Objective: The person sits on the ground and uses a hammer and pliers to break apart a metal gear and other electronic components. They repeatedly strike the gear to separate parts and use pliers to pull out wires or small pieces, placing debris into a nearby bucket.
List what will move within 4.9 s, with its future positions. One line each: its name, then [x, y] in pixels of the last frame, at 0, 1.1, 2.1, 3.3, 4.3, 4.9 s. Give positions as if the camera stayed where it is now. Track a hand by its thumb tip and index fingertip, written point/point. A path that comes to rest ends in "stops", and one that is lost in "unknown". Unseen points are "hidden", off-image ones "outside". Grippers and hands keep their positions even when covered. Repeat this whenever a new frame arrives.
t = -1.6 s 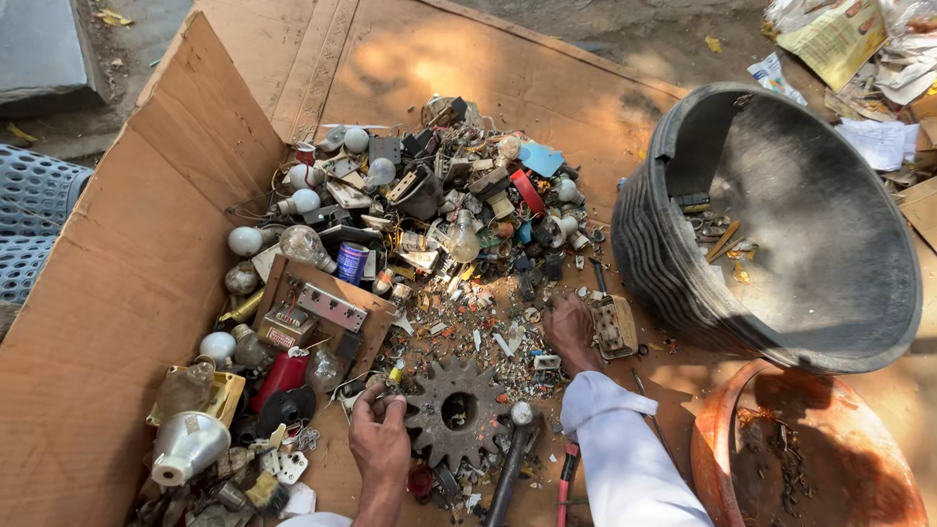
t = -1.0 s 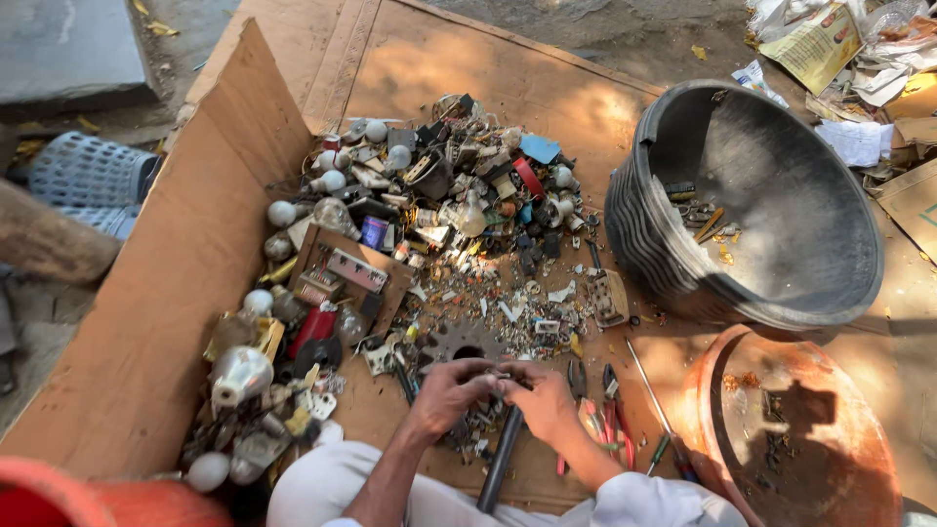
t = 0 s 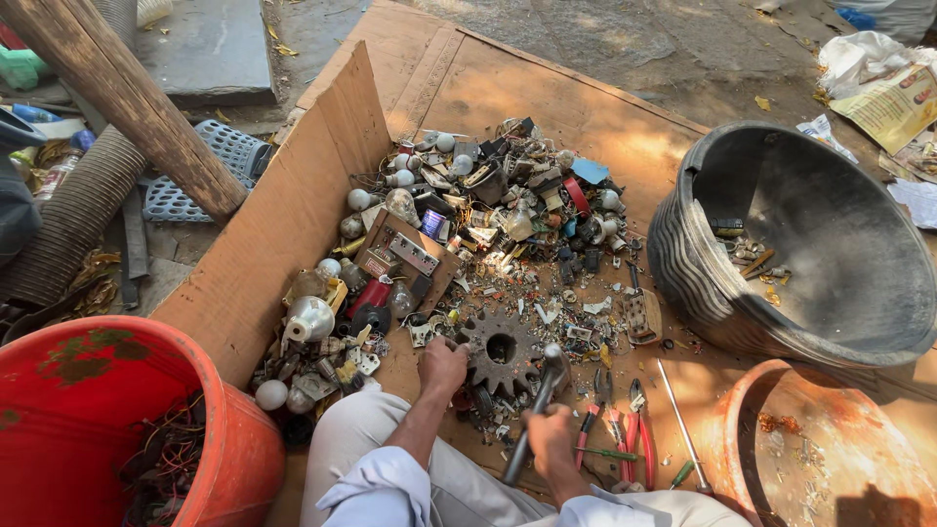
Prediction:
metal hammer with dark handle: [537, 405] [505, 386] [523, 388] [519, 380] [527, 385] [533, 383]
left hand: [465, 348]/[455, 350] [466, 366]/[465, 353] stops
right hand: [525, 414]/[539, 410] [501, 404]/[519, 389] [514, 402]/[530, 384] [512, 402]/[530, 380] [520, 405]/[538, 386] [519, 395]/[534, 380]

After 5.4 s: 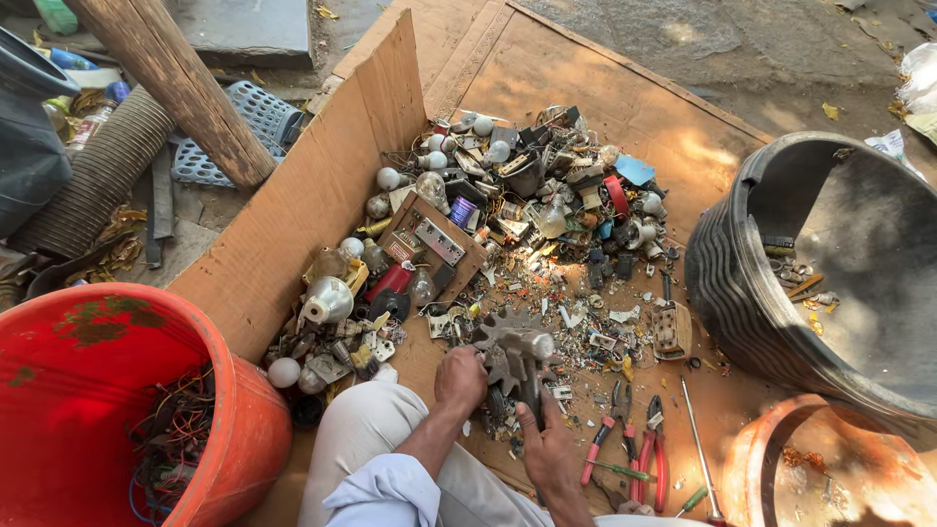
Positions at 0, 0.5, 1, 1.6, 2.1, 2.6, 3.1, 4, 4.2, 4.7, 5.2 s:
metal hammer with dark handle: [531, 388] [519, 384] [523, 373] [533, 410] [532, 407] [538, 414] stops
small dark electronic component: hidden hidden hidden [524, 383] [525, 384] [521, 351] [532, 372] [530, 371] [529, 371] [523, 368] [515, 373]
left hand: [478, 358]/[477, 361] [481, 351]/[477, 358] [479, 351]/[479, 358] [523, 377]/[519, 378] [528, 367]/[532, 378] [516, 344]/[523, 342] [520, 354]/[528, 360] [522, 364]/[531, 364] [522, 362]/[530, 364] [518, 356]/[526, 355] [508, 360]/[516, 362]
right hand: [521, 405]/[532, 391] [514, 402]/[530, 382] [518, 389]/[532, 375] [535, 385]/[533, 375] [538, 386]/[529, 394] [523, 398]/[526, 384] [536, 382]/[535, 374] [535, 383]/[541, 375] [534, 383]/[539, 373] [534, 381]/[531, 370] [528, 386]/[526, 372]

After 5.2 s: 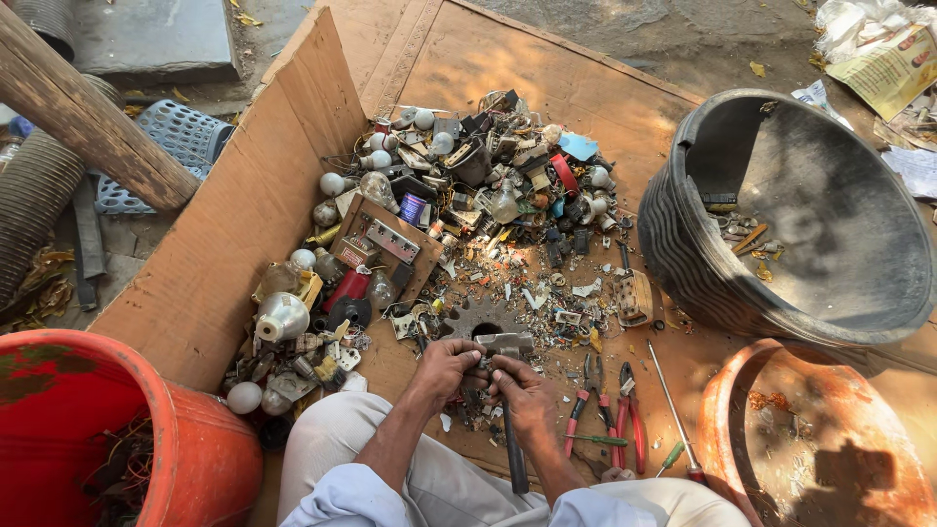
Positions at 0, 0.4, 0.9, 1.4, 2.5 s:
metal hammer with dark handle: [509, 405] [512, 406] [504, 401] [518, 374] [498, 382]
small dark electronic component: [485, 363] [486, 362] [455, 344] hidden hidden
left hand: [476, 351]/[484, 352] [478, 356]/[482, 352] [454, 349]/[451, 342] [461, 362]/[449, 343] [456, 362]/[452, 347]
right hand: [498, 375]/[495, 360] [494, 373]/[495, 356] [495, 388]/[499, 397] [506, 388]/[518, 379] [498, 391]/[508, 368]

